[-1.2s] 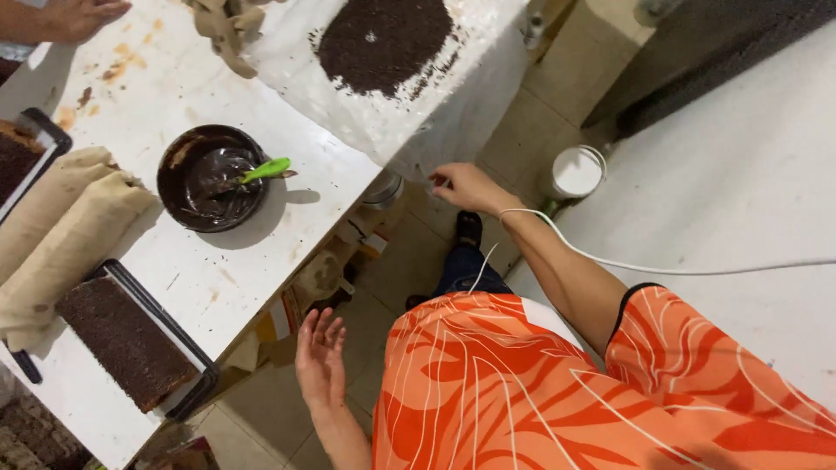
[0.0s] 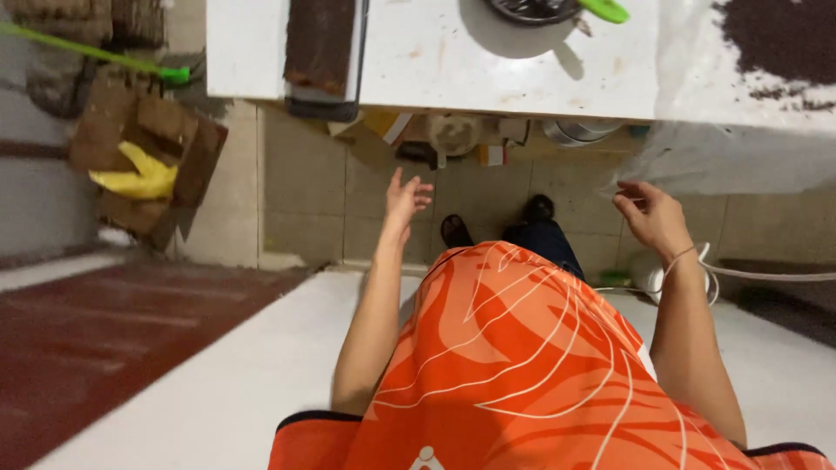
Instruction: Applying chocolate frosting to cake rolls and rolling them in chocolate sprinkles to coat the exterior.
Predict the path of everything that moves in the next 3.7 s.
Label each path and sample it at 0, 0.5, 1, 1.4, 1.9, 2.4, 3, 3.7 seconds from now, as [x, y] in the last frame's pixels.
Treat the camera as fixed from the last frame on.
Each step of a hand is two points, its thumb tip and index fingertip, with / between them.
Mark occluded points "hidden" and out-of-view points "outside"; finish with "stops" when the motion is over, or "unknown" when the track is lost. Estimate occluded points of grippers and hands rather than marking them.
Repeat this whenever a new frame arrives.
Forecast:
black-rimmed tray with chocolate-coated cake roll: [323, 50] [323, 50] [323, 50] [323, 50] [323, 50] [323, 50] [323, 50] [302, 31]
left hand: [418, 180]/[400, 171] [427, 191]/[418, 186] [456, 174]/[457, 168] [475, 135]/[476, 127] [364, 139]/[366, 131] [259, 135]/[265, 129] [268, 149]/[274, 144] [59, 87]/[71, 84]
right hand: [615, 197]/[621, 188] [567, 180]/[564, 167] [581, 141]/[571, 129] [580, 126]/[567, 113] [511, 116]/[499, 106] [368, 88]/[367, 81] [367, 115]/[381, 118] [350, 139]/[356, 142]

